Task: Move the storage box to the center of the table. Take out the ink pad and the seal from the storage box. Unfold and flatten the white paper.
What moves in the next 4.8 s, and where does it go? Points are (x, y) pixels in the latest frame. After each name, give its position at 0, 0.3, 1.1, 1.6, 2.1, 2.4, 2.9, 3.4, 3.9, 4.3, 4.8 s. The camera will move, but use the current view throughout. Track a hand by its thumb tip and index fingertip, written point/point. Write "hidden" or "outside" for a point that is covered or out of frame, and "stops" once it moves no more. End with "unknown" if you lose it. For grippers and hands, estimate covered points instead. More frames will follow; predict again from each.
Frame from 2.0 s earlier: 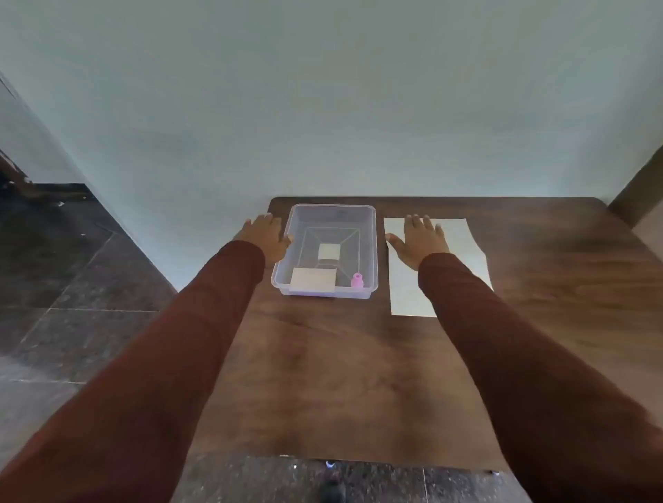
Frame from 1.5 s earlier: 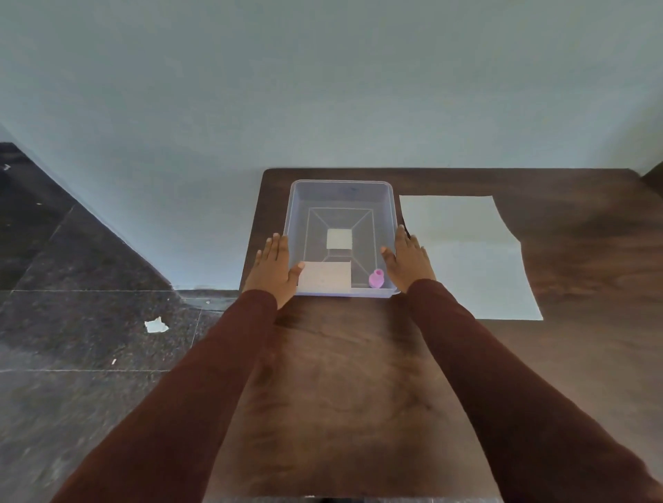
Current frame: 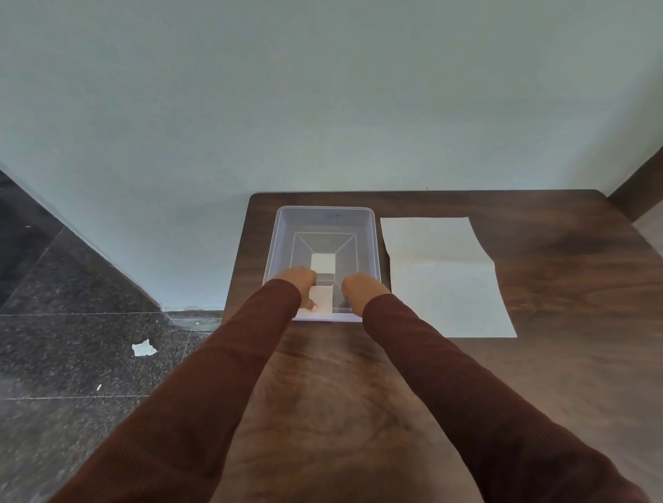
purple ink pad base: hidden hidden (310, 348) (323, 410) (326, 388) (321, 383) stops
white ink pad lid: (316, 299) (312, 300) (309, 335) (322, 390) (329, 369) stops
pink seal stamp: hidden hidden hidden (369, 383) (362, 373) (373, 370) stops
creased white paper sheet: (443, 274) (443, 274) (443, 274) (443, 274) (443, 274) (443, 274) (442, 274) (463, 295) (475, 298) (489, 299) (492, 298)
left hand: (314, 302)/(310, 283) (309, 291)/(309, 280) (314, 319)/(312, 303) (322, 371)/(316, 357) (324, 355)/(326, 340) (340, 339)/(336, 317) (434, 303)/(442, 277) (466, 312)/(469, 282) (479, 329)/(462, 314) (492, 319)/(461, 284) (455, 348)/(431, 301)
right hand: (350, 294)/(349, 291) (356, 293)/(350, 293) (363, 326)/(355, 321) (378, 367)/(370, 360) (365, 368)/(362, 358) (393, 324)/(399, 306) (436, 318)/(443, 292) (486, 294)/(484, 279) (485, 294)/(465, 274) (481, 293)/(481, 268) (452, 295)/(437, 276)

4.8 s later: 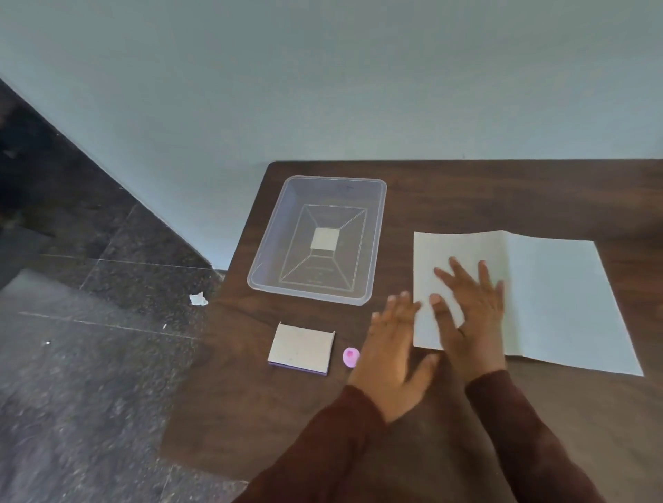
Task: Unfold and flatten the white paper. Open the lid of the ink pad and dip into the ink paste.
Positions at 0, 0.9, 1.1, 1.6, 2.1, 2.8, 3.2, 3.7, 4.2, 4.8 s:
white ink pad lid: (301, 348) (291, 346) (288, 340) (399, 361) (395, 381) stops
pink seal stamp: (351, 357) (351, 357) (351, 357) (351, 357) (351, 357) (321, 341) (310, 348) (307, 342) (300, 339) (306, 341)
yellow smiley stamp cap: hidden hidden hidden hidden hidden (309, 341) (302, 351) (296, 341) (296, 331) (303, 338)
left hand: (432, 351)/(417, 294) (292, 364)/(279, 315) (291, 363)/(279, 315) (296, 368)/(290, 315) (296, 369)/(290, 317) (295, 370)/(289, 319) (295, 370)/(289, 319) (297, 361)/(289, 313) (298, 351)/(300, 331) (299, 349)/(300, 348)
right hand: (435, 291)/(431, 266) (297, 361)/(304, 326) (289, 352)/(299, 319) (392, 374)/(417, 339) (348, 358)/(361, 333) (324, 334)/(312, 334) (308, 343)/(311, 340) (313, 338)/(298, 343) (307, 334)/(279, 357) (293, 335)/(302, 326)

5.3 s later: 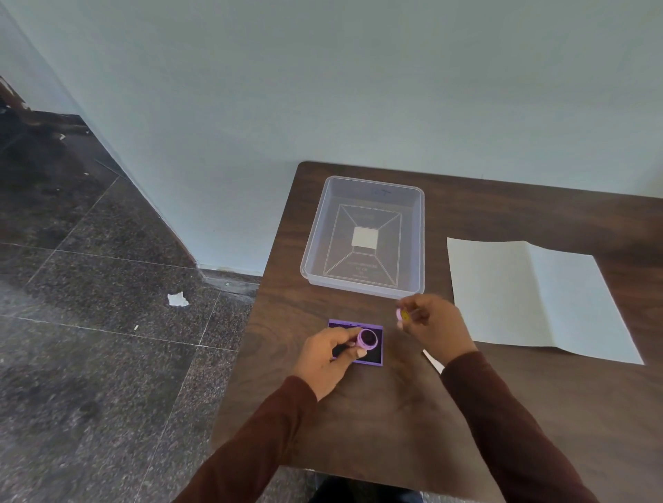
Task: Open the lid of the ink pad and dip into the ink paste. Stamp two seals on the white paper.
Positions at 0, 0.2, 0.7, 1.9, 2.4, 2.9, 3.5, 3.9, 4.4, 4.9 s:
pink seal stamp: (366, 339) (362, 335) (370, 327) (372, 328) (490, 302) (554, 248) (528, 250) (476, 244) (469, 240) (495, 239)
yellow smiley stamp cap: (402, 315) (402, 331) stops
left hand: (360, 345)/(362, 326) (359, 344)/(361, 325) (370, 341)/(370, 320) (348, 353)/(336, 306) (429, 368)/(426, 329) (511, 328)/(508, 298) (506, 333)/(503, 306) (507, 336)/(504, 308) stops
right hand: (400, 320)/(396, 306) (398, 331)/(399, 321) (378, 331)/(366, 336) (376, 323)/(368, 322) (496, 298)/(487, 299) (561, 248)/(548, 248) (532, 247)/(528, 245) (477, 238)/(477, 244) (473, 239)/(469, 237) (500, 239)/(496, 235)

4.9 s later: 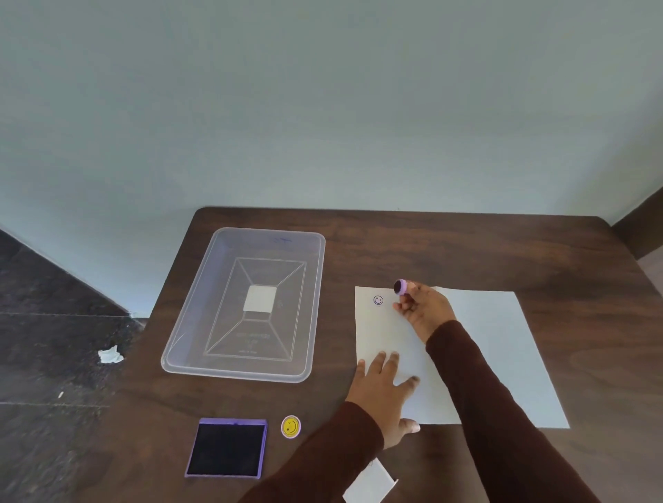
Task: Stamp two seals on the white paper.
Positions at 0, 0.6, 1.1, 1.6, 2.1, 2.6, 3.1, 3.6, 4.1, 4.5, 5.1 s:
pink seal stamp: (403, 287) (423, 291) (446, 303) (233, 443) (229, 440) (290, 406) (417, 317) (413, 295) (406, 296) (397, 299) (420, 284)
left hand: (416, 417)/(416, 371) (416, 421)/(416, 371) (408, 417)/(409, 370) (215, 487)/(215, 432) (220, 458)/(219, 393) outside/(246, 437) (407, 438)/(390, 357) (399, 371)/(386, 319) (396, 384)/(381, 316) (392, 392)/(377, 318) (390, 392)/(377, 317)
right hand: (409, 286)/(401, 285) (426, 294)/(419, 292) (452, 300)/(442, 299) (230, 436)/(227, 434) (228, 459)/(232, 466) (300, 400)/(285, 404) (420, 313)/(412, 316) (412, 291)/(412, 296) (404, 293)/(405, 297) (399, 293)/(399, 296) (422, 289)/(415, 288)

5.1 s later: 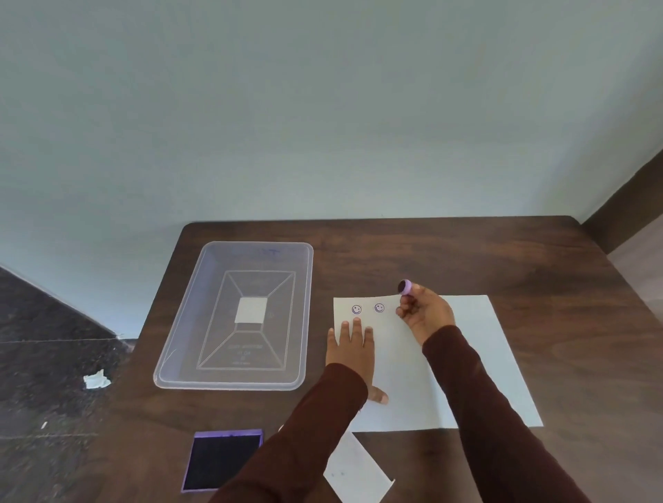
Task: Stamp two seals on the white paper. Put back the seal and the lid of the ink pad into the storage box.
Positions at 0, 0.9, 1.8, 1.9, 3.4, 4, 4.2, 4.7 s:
pink seal stamp: (406, 287) (401, 371) (270, 493) (265, 483) (273, 437) (274, 435) (265, 442) (279, 436)
yellow smiley stamp cap: (284, 432) (284, 432) hidden hidden (293, 438) (274, 442) (268, 444) (284, 437)
left hand: (384, 394)/(367, 321) (370, 434)/(364, 371) outside/(280, 458) (274, 493)/(272, 452) (274, 452)/(273, 425) (273, 449)/(272, 419) (268, 450)/(267, 419) (280, 446)/(279, 412)
right hand: (409, 291)/(402, 291) (407, 370)/(393, 368) (276, 483)/(259, 483) (272, 480)/(258, 480) (296, 430)/(292, 420) (278, 435)/(283, 409) (272, 435)/(278, 413) (271, 444)/(284, 410)

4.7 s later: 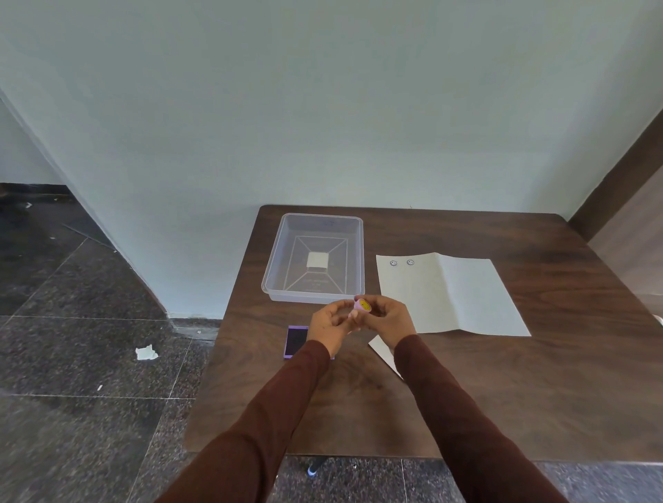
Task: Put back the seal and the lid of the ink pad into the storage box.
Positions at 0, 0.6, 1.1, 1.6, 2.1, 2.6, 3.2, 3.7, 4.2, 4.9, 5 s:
purple ink pad base: (301, 342) (301, 342) (301, 342) (301, 342) (301, 342) (301, 342) (301, 342) (301, 342) (299, 360) (299, 347) (297, 339)
white ink pad lid: (384, 354) (384, 354) (393, 352) (398, 344) (381, 317) (314, 322) (299, 339) (301, 341) (303, 343) (299, 332) (297, 323)
pink seal stamp: (359, 307) (356, 344) stops
yellow smiley stamp cap: (364, 305) (357, 339) stops
left hand: (358, 317)/(352, 305) (327, 340)/(329, 328) (319, 335)/(324, 330) (296, 325)/(301, 322) (296, 319)/(301, 317) (278, 308)/(294, 305) (273, 353)/(276, 345) (285, 353)/(283, 346) (285, 346)/(283, 347) (277, 338)/(278, 336) (275, 331)/(278, 331)
right hand: (353, 314)/(357, 301) (348, 347)/(354, 327) (394, 340)/(412, 334) (388, 353)/(411, 346) (382, 296)/(356, 317) (307, 318)/(313, 325) (303, 352)/(308, 323) (305, 358)/(309, 326) (308, 362)/(309, 327) (298, 326)/(306, 297) (314, 300)/(323, 293)

